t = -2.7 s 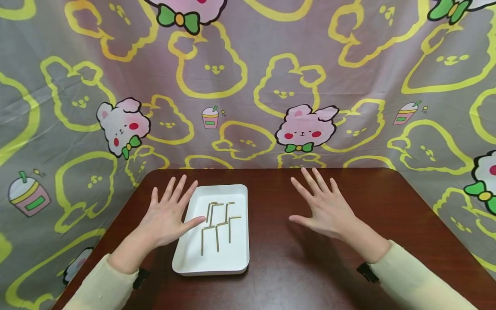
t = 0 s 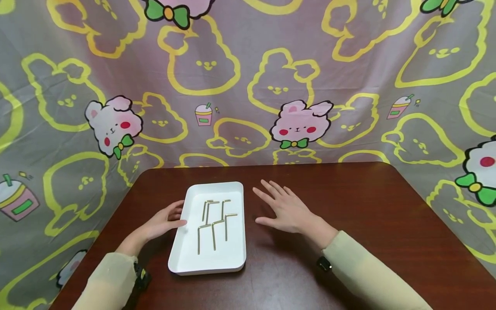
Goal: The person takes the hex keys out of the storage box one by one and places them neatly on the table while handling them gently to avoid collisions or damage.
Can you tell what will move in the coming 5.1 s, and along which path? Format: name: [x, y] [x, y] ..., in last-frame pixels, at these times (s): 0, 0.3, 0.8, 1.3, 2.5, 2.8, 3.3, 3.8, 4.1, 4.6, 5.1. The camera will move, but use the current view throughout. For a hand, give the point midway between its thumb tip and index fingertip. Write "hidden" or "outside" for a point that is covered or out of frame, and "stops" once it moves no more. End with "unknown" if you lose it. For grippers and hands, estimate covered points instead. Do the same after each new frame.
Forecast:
right hand: [254, 204] [249, 199] [242, 193] [234, 195] [223, 210] [227, 214] stops

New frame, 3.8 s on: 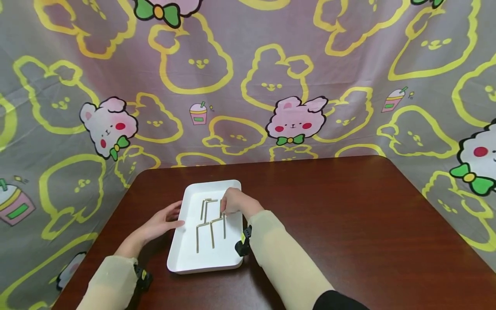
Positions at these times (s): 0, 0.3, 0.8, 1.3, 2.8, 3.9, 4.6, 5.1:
brass-colored L-shaped hex key: [225, 226] [225, 226] [225, 226] [223, 227] [220, 231] [231, 212] [248, 205] [254, 208]
right hand: [225, 214] [226, 214] [226, 213] [225, 215] [220, 216] [230, 200] [249, 195] [256, 198]

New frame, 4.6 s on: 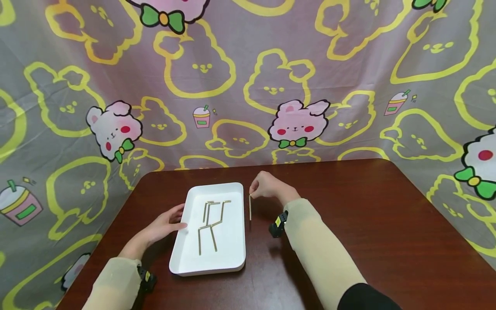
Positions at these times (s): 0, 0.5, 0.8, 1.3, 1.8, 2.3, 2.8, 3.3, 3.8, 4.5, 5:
brass-colored L-shaped hex key: [250, 208] [256, 210] [257, 213] [258, 215] [258, 215] [257, 216] [257, 216] [257, 212] stops
right hand: [251, 198] [258, 201] [260, 203] [260, 206] [260, 206] [259, 207] [258, 205] [253, 198] [244, 192] [223, 198] [212, 207]

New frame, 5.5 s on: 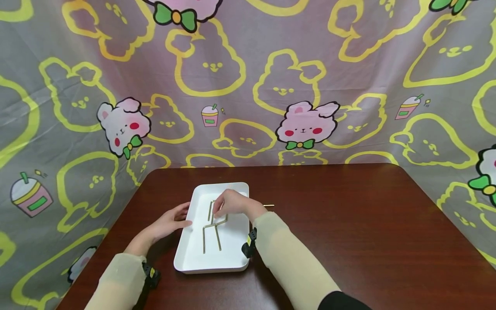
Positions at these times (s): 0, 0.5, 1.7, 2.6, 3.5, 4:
brass-colored L-shaped hex key: [218, 237] [218, 237] [218, 238] [217, 238] [216, 223] [222, 216]
right hand: [214, 217] [218, 224] [219, 226] [218, 224] [217, 211] [223, 204]

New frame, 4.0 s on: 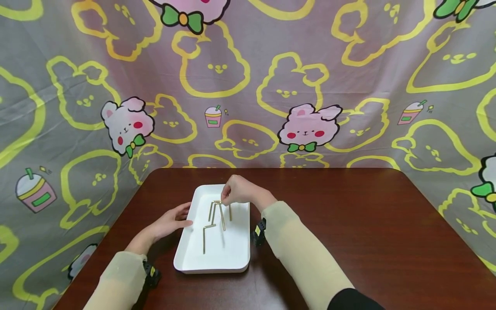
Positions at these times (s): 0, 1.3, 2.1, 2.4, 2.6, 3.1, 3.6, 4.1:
brass-colored L-shaped hex key: [222, 216] [253, 202] [276, 209] [280, 216] stops
right hand: [224, 204] [255, 192] [281, 200] [284, 206] [284, 208] [283, 208] [283, 207] [272, 196]

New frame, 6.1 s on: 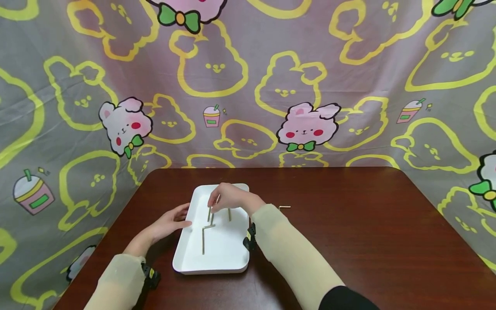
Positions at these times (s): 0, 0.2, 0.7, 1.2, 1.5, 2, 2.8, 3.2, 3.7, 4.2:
brass-colored L-shaped hex key: [203, 240] [203, 240] [203, 240] [203, 240] [203, 240] [204, 242] [208, 244] [207, 244] [206, 240] [207, 230]
right hand: [210, 211] [208, 216] [206, 225] [208, 230] [208, 229] [207, 230] [208, 231] [208, 230] [207, 226] [207, 218]

